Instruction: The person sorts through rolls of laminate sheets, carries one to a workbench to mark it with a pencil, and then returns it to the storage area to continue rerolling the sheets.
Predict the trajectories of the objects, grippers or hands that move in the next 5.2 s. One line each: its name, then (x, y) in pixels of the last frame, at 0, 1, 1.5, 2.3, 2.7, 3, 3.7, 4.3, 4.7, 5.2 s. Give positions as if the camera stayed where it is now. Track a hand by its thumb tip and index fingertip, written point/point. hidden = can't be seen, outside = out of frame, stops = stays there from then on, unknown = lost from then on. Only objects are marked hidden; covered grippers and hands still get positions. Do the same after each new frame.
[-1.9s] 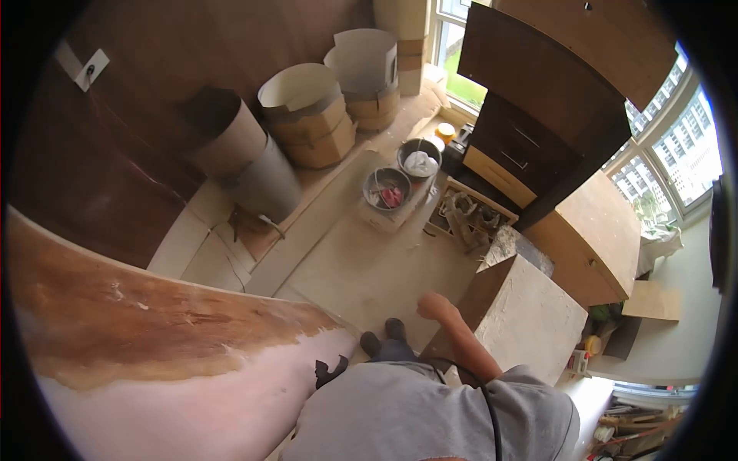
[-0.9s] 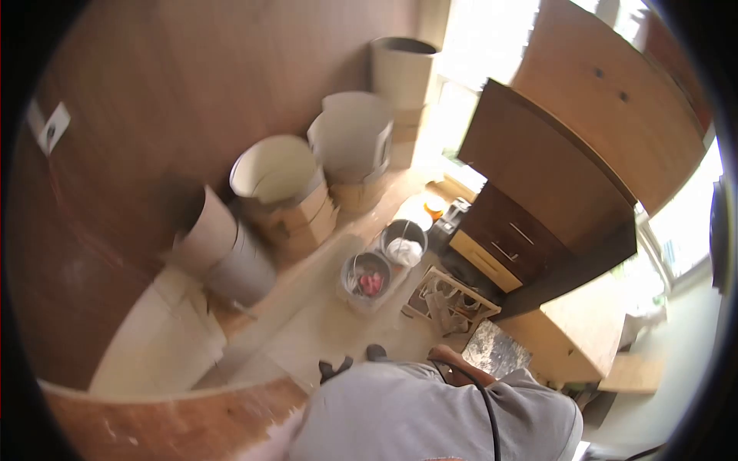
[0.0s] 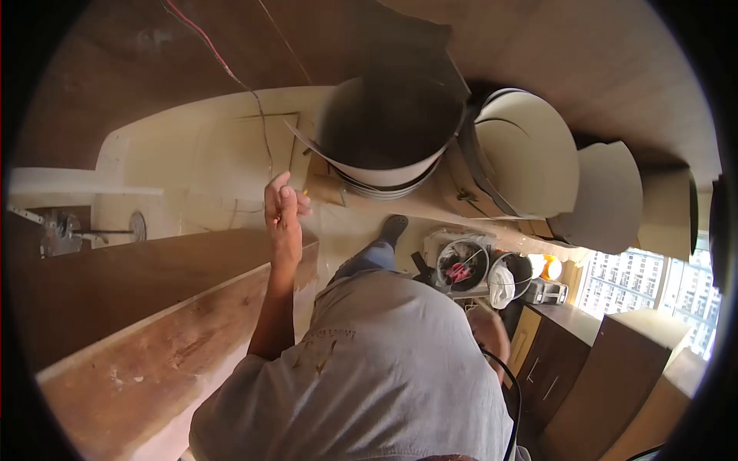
yellow pencil: (304, 192) (291, 171) (282, 158) (280, 160) (279, 162) (274, 136) (281, 159) (311, 221) hidden hidden
gray-brown laminate roll with jagged sheet: (381, 129) (381, 150) (375, 148) (379, 147) (374, 152) (376, 137) (381, 135) stops
left hand: (283, 183)/(292, 175) (297, 160)/(294, 147) (325, 148)/(298, 122) (316, 126)/(296, 104) (303, 138)/(294, 110) (304, 121)/(290, 95) (315, 140)/(293, 113) (341, 206)/(342, 200) (483, 220)/(450, 194) (507, 192)/(479, 190)
right hand: (477, 315)/(474, 312) (412, 163)/(390, 138) (452, 98)/(457, 82) (400, 122)/(389, 101) (398, 91)/(401, 72) (414, 40)/(419, 57) (452, 194)/(445, 196) (458, 278)/(457, 271) (572, 246)/(565, 239) (580, 180)/(579, 175)

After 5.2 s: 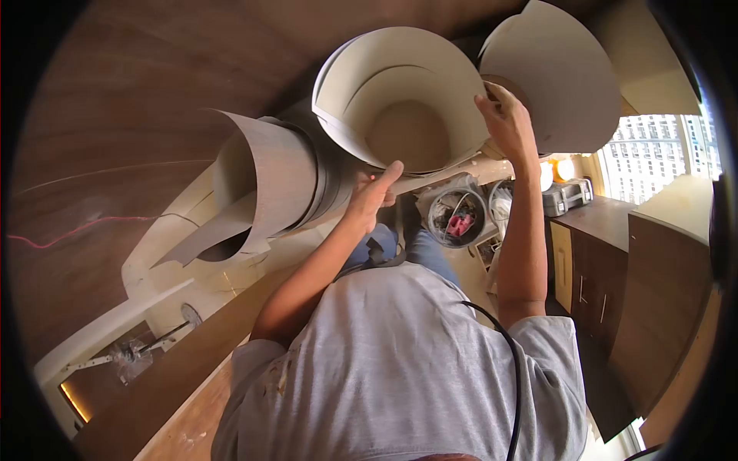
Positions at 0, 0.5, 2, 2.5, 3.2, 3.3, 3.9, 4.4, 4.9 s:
yellow pencil: hidden hidden (372, 175) (347, 207) (435, 107) (437, 108) (445, 114) (433, 107) (419, 113)
left hand: (400, 163)/(380, 173) (402, 168)/(394, 170) (402, 169)/(403, 175) (380, 188)/(377, 186) (445, 104)/(431, 110) (443, 104)/(429, 111) (456, 108)/(433, 111) (433, 110)/(427, 112) (418, 121)/(414, 122)
right hand: (482, 92)/(486, 83) (477, 102)/(476, 91) (413, 143)/(442, 111) (397, 144)/(428, 122) (468, 138)/(470, 124) (488, 127)/(495, 114) (447, 161)/(446, 137) (483, 115)/(487, 96) (483, 109)/(488, 101)

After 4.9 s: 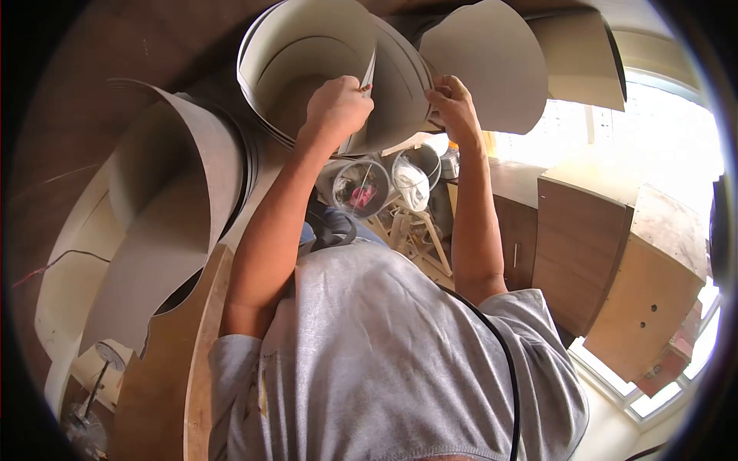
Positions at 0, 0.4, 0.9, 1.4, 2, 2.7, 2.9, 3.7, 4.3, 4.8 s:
yellow pencil: (364, 88) (381, 92) (363, 93) (346, 136) (309, 245) (278, 185) (280, 191) (263, 217) (334, 84) (320, 67)
cream roll of nested laminate sheets: (333, 75) (326, 81) (327, 77) (323, 83) (323, 82) (322, 101) (323, 110) (365, 144) (385, 157) (376, 153)
left hand: (364, 96)/(356, 97) (374, 96)/(366, 102) (364, 96)/(355, 100) (372, 107)/(358, 107) (370, 223)/(336, 193) (298, 160)/(273, 138) (300, 173)/(275, 145) (276, 185)/(280, 176) (371, 82)/(344, 85) (356, 65)/(326, 67)
right hand: (429, 87)/(431, 79) (448, 75)/(445, 71) (398, 81)/(409, 70) (380, 104)/(375, 77) (398, 31)/(377, 46) (393, 77)/(370, 47) (399, 90)/(371, 59) (444, 136)/(439, 108) (454, 147)/(442, 113) (440, 148)/(426, 114)

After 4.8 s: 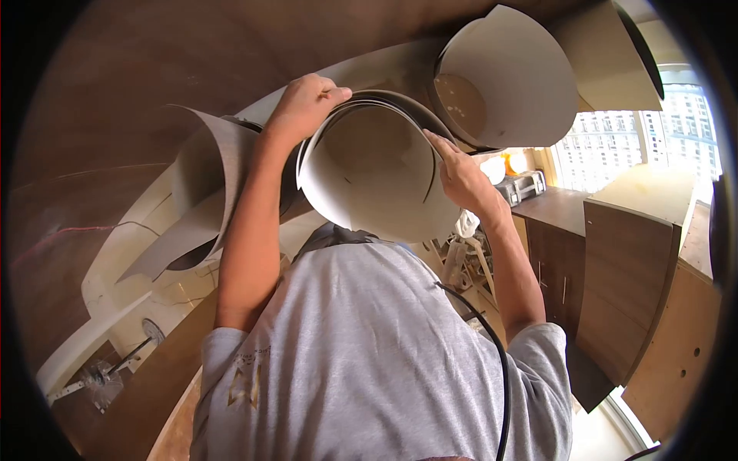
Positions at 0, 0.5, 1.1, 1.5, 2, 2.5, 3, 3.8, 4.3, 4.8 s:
yellow pencil: (324, 96) (314, 85) (381, 105) (380, 105) (354, 89) (357, 77) (355, 77) (352, 55) (392, 85) (306, 271)
cream roll of nested laminate sheets: (378, 166) (367, 165) (365, 169) (367, 168) (370, 152) (379, 154) (382, 155) (371, 136) (351, 126) (350, 125)
left hand: (350, 91)/(332, 95) (336, 79)/(311, 89) (380, 121)/(393, 109) (383, 117)/(395, 108) (362, 95)/(377, 87) (367, 79)/(378, 74) (371, 80)/(378, 75) (366, 68)/(375, 53) (407, 104)/(414, 90) (329, 261)/(321, 257)
right hand: (445, 162)/(427, 129) (404, 131)/(419, 123) (409, 133)/(410, 117) (434, 124)/(438, 118) (431, 93)/(437, 92) (455, 153)/(451, 147) (455, 165)/(453, 148) (452, 140)/(444, 128) (439, 134)/(434, 126) (435, 127)/(433, 121)

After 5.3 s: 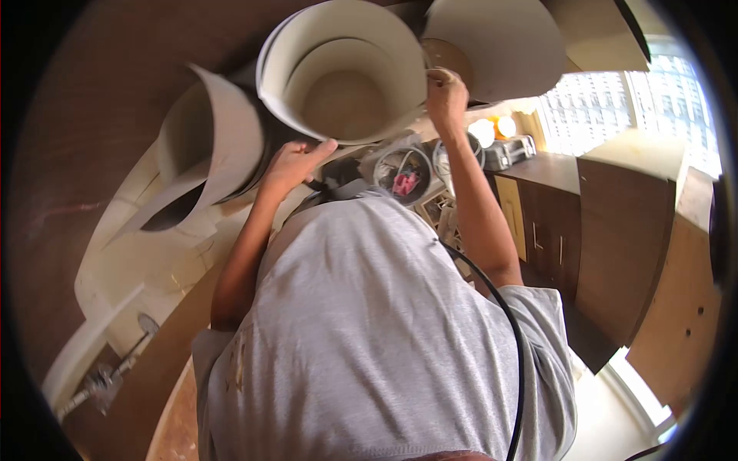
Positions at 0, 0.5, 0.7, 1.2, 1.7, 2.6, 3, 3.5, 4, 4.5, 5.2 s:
yellow pencil: hidden hidden hidden hidden (301, 140) (315, 140) (321, 140) hidden hidden hidden (333, 55)
cream roll of nested laminate sheets: (343, 74) (347, 70) (347, 69) (342, 70) (340, 70) (334, 72) (332, 72) (335, 67) (344, 64) stops
left hand: (333, 139)/(314, 158) (338, 129)/(328, 149) (337, 129)/(327, 147) (336, 133)/(325, 143) (338, 134)/(326, 143) (349, 135)/(337, 152) (348, 137)/(333, 154) (347, 135)/(338, 154) (353, 130)/(342, 150) (349, 131)/(339, 152) (332, 25)/(349, 41)
right hand: (430, 72)/(427, 68) (423, 87)/(426, 69) (421, 87)/(427, 67) (432, 77)/(414, 68) (419, 74)/(409, 71) (415, 59)/(421, 62) (405, 64)/(412, 68) (424, 58)/(424, 63) (439, 44)/(435, 41) (441, 24)/(446, 27) outside

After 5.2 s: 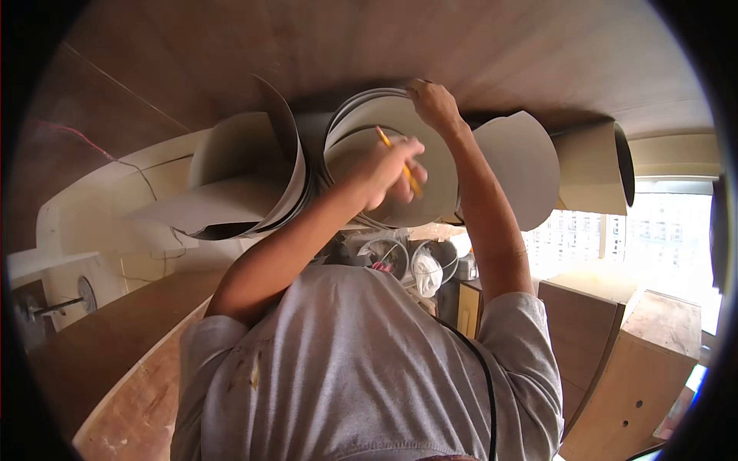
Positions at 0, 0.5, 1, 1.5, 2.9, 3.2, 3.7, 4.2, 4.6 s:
yellow pencil: (399, 161) (365, 107) (367, 106) (363, 101) (337, 193) (329, 207) (325, 193) (328, 196) (332, 196)
cream roll of nested laminate sheets: (390, 159) (388, 158) (392, 158) (401, 148) (418, 149) (403, 150) (397, 157) (400, 151) (414, 148)
left hand: (412, 139)/(414, 154) (371, 89)/(382, 106) (367, 90)/(378, 104) (367, 88)/(383, 96) (364, 160)/(343, 190) (351, 167)/(338, 201) (347, 176)/(335, 192) (348, 182)/(331, 199) (356, 179)/(336, 199)
right hand: (411, 88)/(411, 88) (401, 87)/(400, 87) (404, 88)/(404, 89) (429, 67)/(428, 66) (348, 135)/(350, 147) (339, 127)/(343, 138) (332, 139)/(334, 146) (330, 155)/(327, 155) (356, 138)/(362, 141)

